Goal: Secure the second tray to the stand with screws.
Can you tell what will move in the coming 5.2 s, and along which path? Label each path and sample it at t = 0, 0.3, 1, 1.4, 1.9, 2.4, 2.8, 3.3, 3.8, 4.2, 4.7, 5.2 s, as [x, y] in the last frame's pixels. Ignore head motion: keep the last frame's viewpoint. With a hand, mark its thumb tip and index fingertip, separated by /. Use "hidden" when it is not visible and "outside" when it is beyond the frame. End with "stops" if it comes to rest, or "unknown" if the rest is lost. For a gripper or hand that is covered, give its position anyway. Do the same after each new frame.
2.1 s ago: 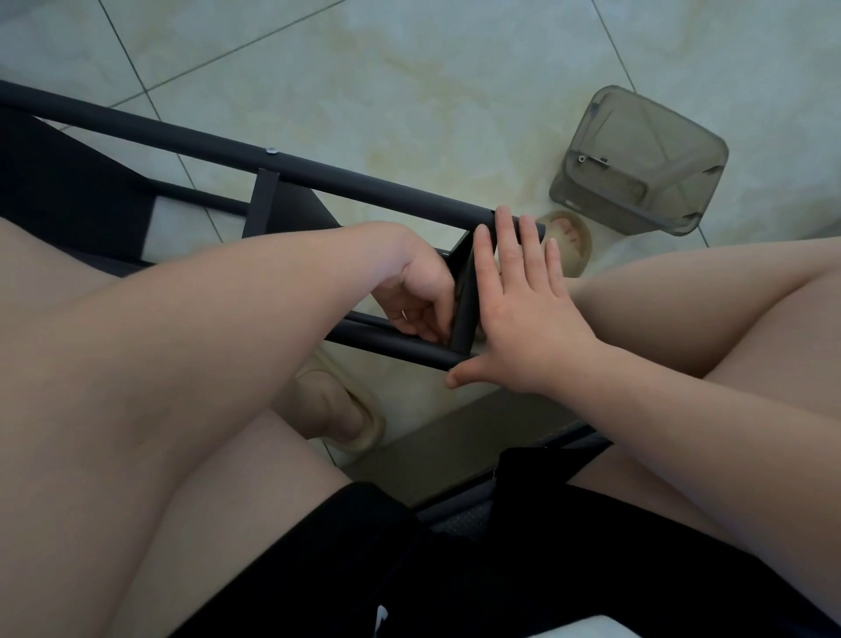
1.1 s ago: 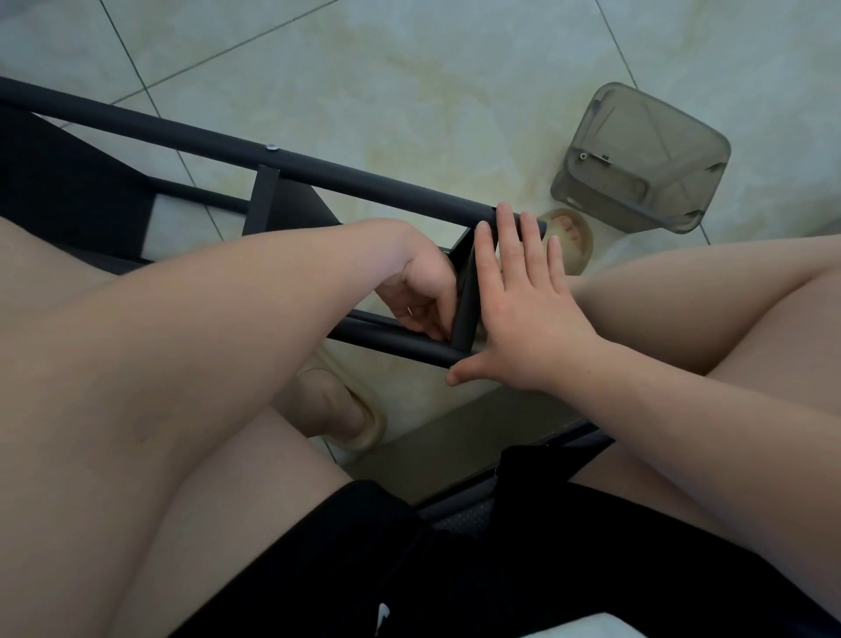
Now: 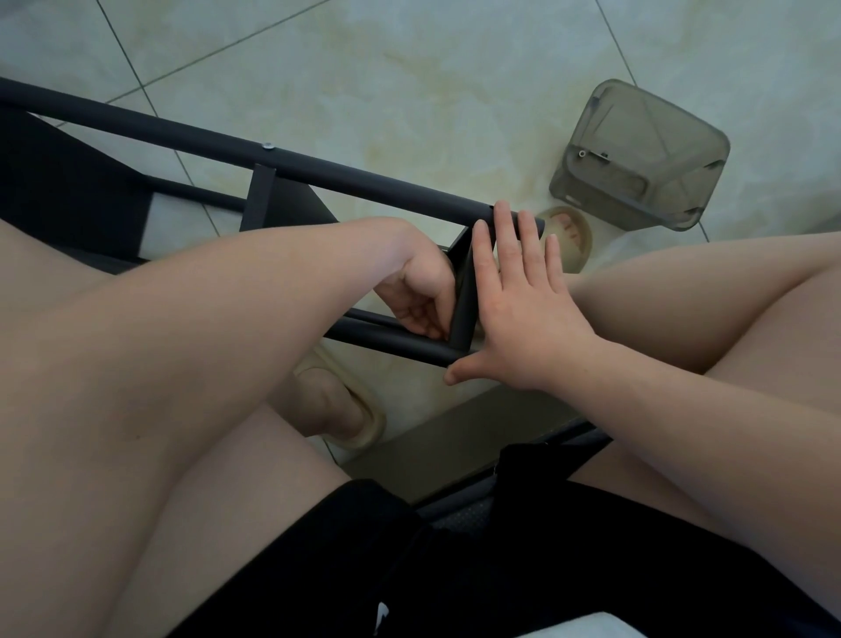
left hand: [446, 328]/[456, 331] [448, 329]/[456, 333] [448, 328]/[456, 334] [448, 328]/[463, 331] [450, 328]/[458, 332] [447, 330]/[462, 333] [446, 330]/[468, 330] [452, 327]/[459, 334] [446, 328]/[468, 329] [451, 326]/[472, 324] [445, 328]/[450, 334] [447, 330]/[453, 334]

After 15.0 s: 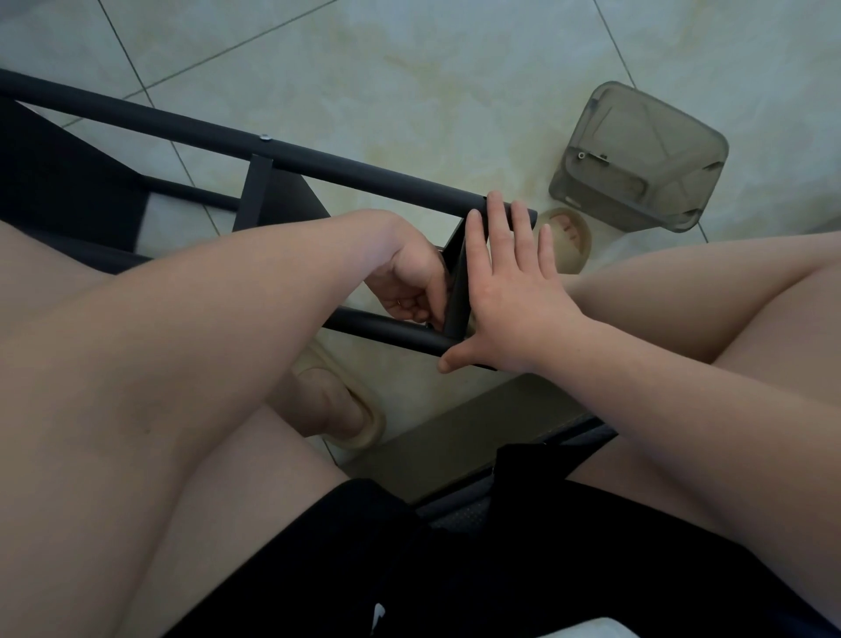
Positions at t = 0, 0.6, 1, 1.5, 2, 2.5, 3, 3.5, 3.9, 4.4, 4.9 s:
black tiered stand with trays: [258, 201] [257, 202] [257, 201] [258, 203] [257, 202] [256, 202] [256, 202] [255, 202] [256, 202] [254, 200] [229, 184]
left hand: [437, 322]/[449, 325] [438, 324]/[445, 325] [436, 323]/[446, 325] [441, 320]/[444, 329] [437, 322]/[445, 324] [443, 317]/[447, 323] [435, 322]/[446, 324] [440, 321]/[444, 328] [436, 325]/[446, 325] [436, 315]/[448, 323] [375, 178]/[348, 202]
right hand: [426, 364]/[478, 204] [426, 364]/[478, 204] [426, 363]/[477, 203] [426, 363]/[477, 203] [426, 363]/[477, 203] [425, 362]/[477, 203] [426, 363]/[477, 203] [426, 363]/[477, 203] [425, 362]/[477, 203] [426, 357]/[476, 200] [422, 229]/[423, 71]

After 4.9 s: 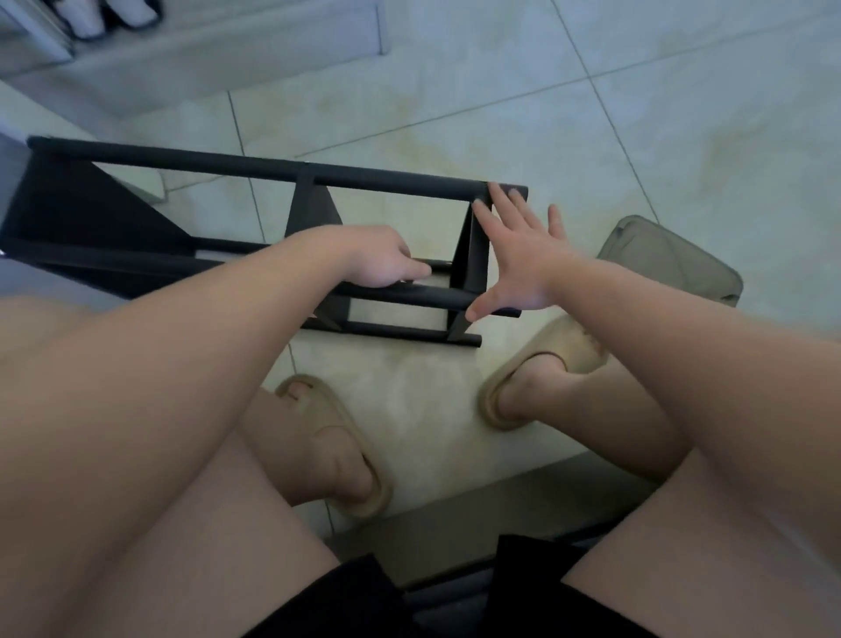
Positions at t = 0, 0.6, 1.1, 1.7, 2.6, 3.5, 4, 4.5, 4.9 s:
black tiered stand with trays: [296, 250] [293, 206] [310, 210] [330, 241] [307, 197] stops
left hand: [427, 268]/[401, 283] [366, 161]/[368, 147] [384, 111]/[381, 100] [366, 108]/[364, 108] [590, 197]/[596, 145] [604, 264]/[603, 264] [603, 264]/[591, 277] [604, 263]/[587, 279] [592, 221]/[576, 229]
right hand: [461, 316]/[479, 194] [478, 189]/[487, 122] [463, 143]/[483, 65] [416, 114]/[435, 83] [632, 190]/[656, 141] [625, 273]/[628, 272] [635, 276]/[634, 271] [631, 281]/[635, 280] [682, 208]/[660, 210]

